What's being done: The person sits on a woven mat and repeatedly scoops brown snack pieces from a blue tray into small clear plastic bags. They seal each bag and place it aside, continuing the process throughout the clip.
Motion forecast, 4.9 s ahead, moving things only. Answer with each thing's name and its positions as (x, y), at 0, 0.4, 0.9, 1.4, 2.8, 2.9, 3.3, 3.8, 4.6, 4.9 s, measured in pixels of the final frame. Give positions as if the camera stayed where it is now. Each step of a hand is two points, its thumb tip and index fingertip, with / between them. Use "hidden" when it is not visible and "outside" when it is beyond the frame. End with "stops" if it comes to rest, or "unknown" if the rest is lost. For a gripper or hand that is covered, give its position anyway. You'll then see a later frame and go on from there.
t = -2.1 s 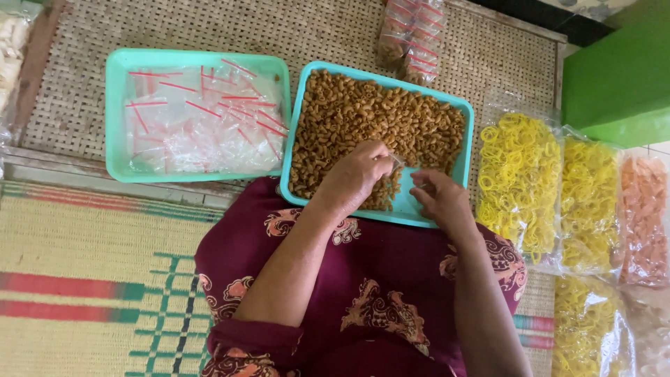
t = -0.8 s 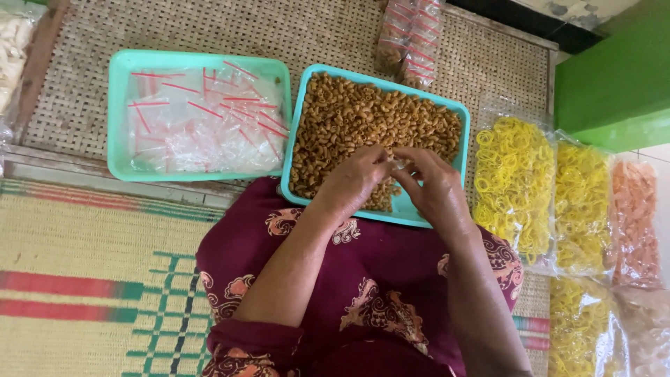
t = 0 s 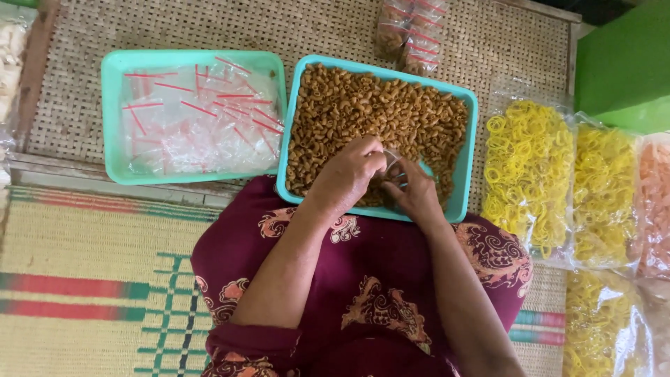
small clear plastic zip bag: (386, 162) (388, 165) (386, 168) (396, 166) (387, 168) (388, 165) (389, 167) (391, 176) (389, 164) (389, 165)
left hand: (378, 163)/(374, 176) (377, 167)/(374, 180) (379, 170)/(372, 184) (391, 168)/(384, 180) (380, 165)/(377, 177) (379, 164)/(377, 174) (378, 163)/(380, 174) (379, 170)/(379, 185) (380, 161)/(376, 174) (380, 162)/(376, 174)
right hand: (382, 186)/(392, 168) (398, 185)/(400, 176) (396, 169)/(395, 153) (382, 198)/(392, 173) (403, 206)/(412, 176) (395, 206)/(404, 176) (382, 194)/(387, 178) (411, 172)/(412, 165) (382, 205)/(392, 174) (379, 201)/(386, 179)

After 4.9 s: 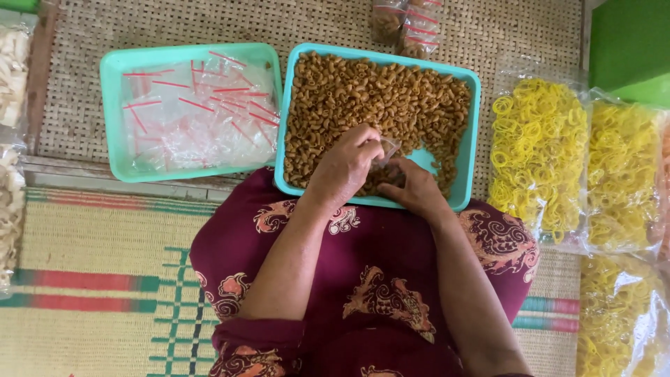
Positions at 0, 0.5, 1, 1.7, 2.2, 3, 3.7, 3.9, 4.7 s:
left hand: (376, 148)/(372, 162) (376, 154)/(374, 169) (388, 164)/(375, 168) (378, 149)/(372, 166) (378, 151)/(373, 169) (379, 154)/(369, 170) (378, 153)/(372, 170) (379, 157)/(375, 171) (378, 158)/(370, 174)
right hand: (381, 189)/(387, 167) (395, 177)/(398, 165) (399, 154)/(396, 135) (404, 151)/(416, 122) (402, 152)/(406, 140) (402, 183)/(421, 146) (401, 147)/(404, 130) (406, 148)/(409, 132) (401, 183)/(420, 148)

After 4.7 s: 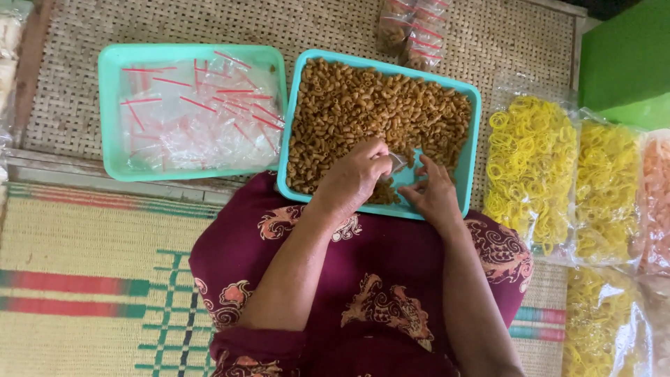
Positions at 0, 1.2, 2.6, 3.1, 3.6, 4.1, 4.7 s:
right hand: (401, 190)/(421, 157) (401, 164)/(403, 143) (398, 154)/(407, 135) (394, 169)/(399, 142) (392, 182)/(414, 146) (396, 150)/(412, 125) (408, 155)/(412, 145)

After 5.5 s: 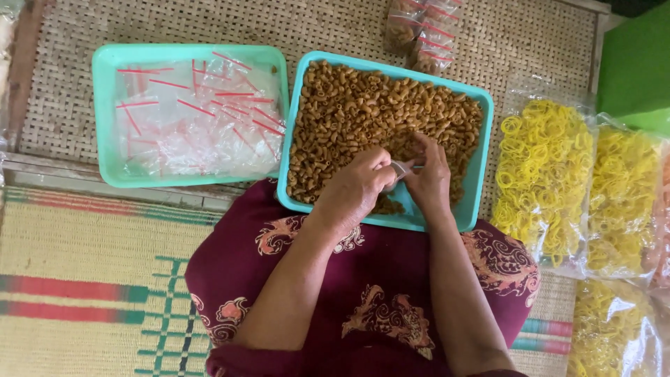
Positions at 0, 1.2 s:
small clear plastic zip bag: (399, 173) (404, 191)
left hand: (386, 175)/(378, 193) (396, 186)/(394, 193)
right hand: (398, 162)/(420, 135) (405, 197)/(410, 195)

